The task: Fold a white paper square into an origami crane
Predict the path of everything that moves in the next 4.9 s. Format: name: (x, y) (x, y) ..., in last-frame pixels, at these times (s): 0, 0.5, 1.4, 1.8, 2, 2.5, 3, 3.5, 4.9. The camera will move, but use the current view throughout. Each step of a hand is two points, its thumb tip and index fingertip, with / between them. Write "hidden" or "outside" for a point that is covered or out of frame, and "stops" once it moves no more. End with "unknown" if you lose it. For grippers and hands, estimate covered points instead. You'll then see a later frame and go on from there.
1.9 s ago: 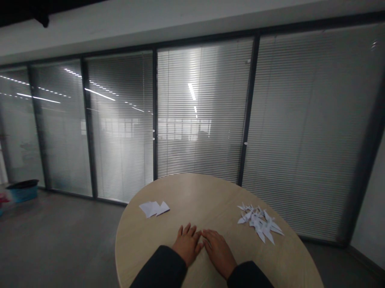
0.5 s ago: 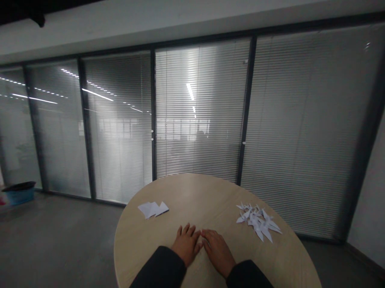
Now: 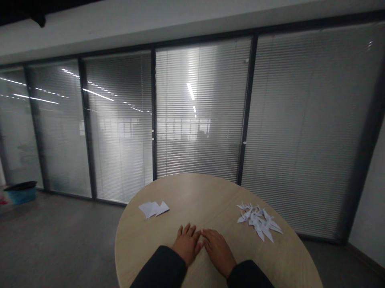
right hand: (206, 240)/(200, 233) (206, 239)/(200, 233) (206, 240)/(200, 234) (206, 240)/(200, 234) (206, 240)/(200, 233) (206, 240)/(200, 234) (206, 239)/(200, 234) (207, 239)/(202, 233) (213, 235)/(212, 224)

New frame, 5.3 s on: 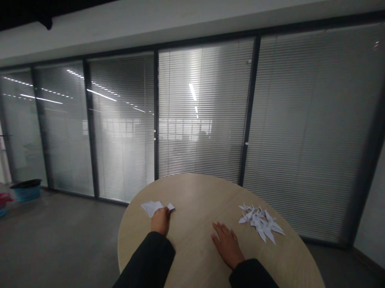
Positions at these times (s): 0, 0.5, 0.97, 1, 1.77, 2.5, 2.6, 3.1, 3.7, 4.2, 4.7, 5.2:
left hand: (169, 210)/(169, 214) (196, 235)/(199, 223) (197, 239)/(200, 226) unknown

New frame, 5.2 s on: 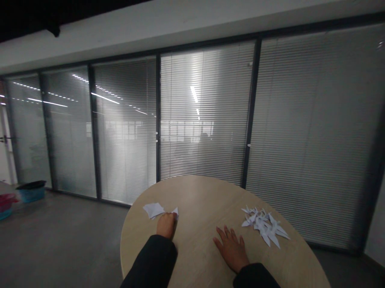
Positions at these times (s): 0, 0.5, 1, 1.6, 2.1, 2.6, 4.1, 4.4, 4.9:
folded white paper triangle: (174, 214) (177, 214) (178, 215) (182, 216) (197, 225) (203, 228) (198, 231) (197, 232) (199, 227)
left hand: (174, 219)/(175, 220) (179, 219)/(179, 222) (183, 223)/(180, 219) (181, 214)/(182, 219) (194, 215)/(195, 223) (201, 220)/(200, 223) (197, 223)/(198, 222) (197, 224)/(198, 224) (198, 223)/(201, 225)

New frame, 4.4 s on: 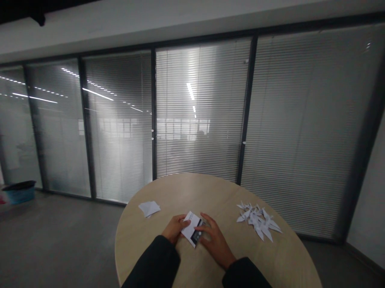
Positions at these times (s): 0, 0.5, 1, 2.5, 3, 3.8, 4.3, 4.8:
folded white paper triangle: (193, 229) (195, 224) (196, 222) (197, 224) (200, 232) (200, 233) (200, 232) (198, 230)
left hand: (193, 221)/(194, 221) (194, 220)/(197, 222) (198, 231)/(196, 211) (198, 226)/(190, 225) (200, 233)/(196, 214) (200, 233)/(193, 208) (201, 234)/(193, 208) (200, 231)/(196, 213)
right hand: (202, 238)/(195, 229) (199, 228)/(199, 231) (202, 225)/(203, 229) (202, 227)/(206, 224) (201, 226)/(201, 225) (201, 226)/(203, 230) stops

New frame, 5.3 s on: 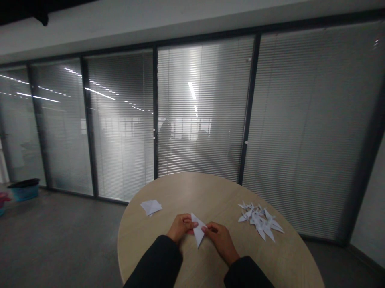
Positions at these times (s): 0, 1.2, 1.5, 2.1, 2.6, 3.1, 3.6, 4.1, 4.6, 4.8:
left hand: (199, 224)/(197, 223) (195, 217)/(194, 218) (195, 217)/(195, 218) (194, 213)/(195, 216) (195, 214)/(195, 215) (197, 216)/(197, 216) (200, 221)/(198, 225) stops

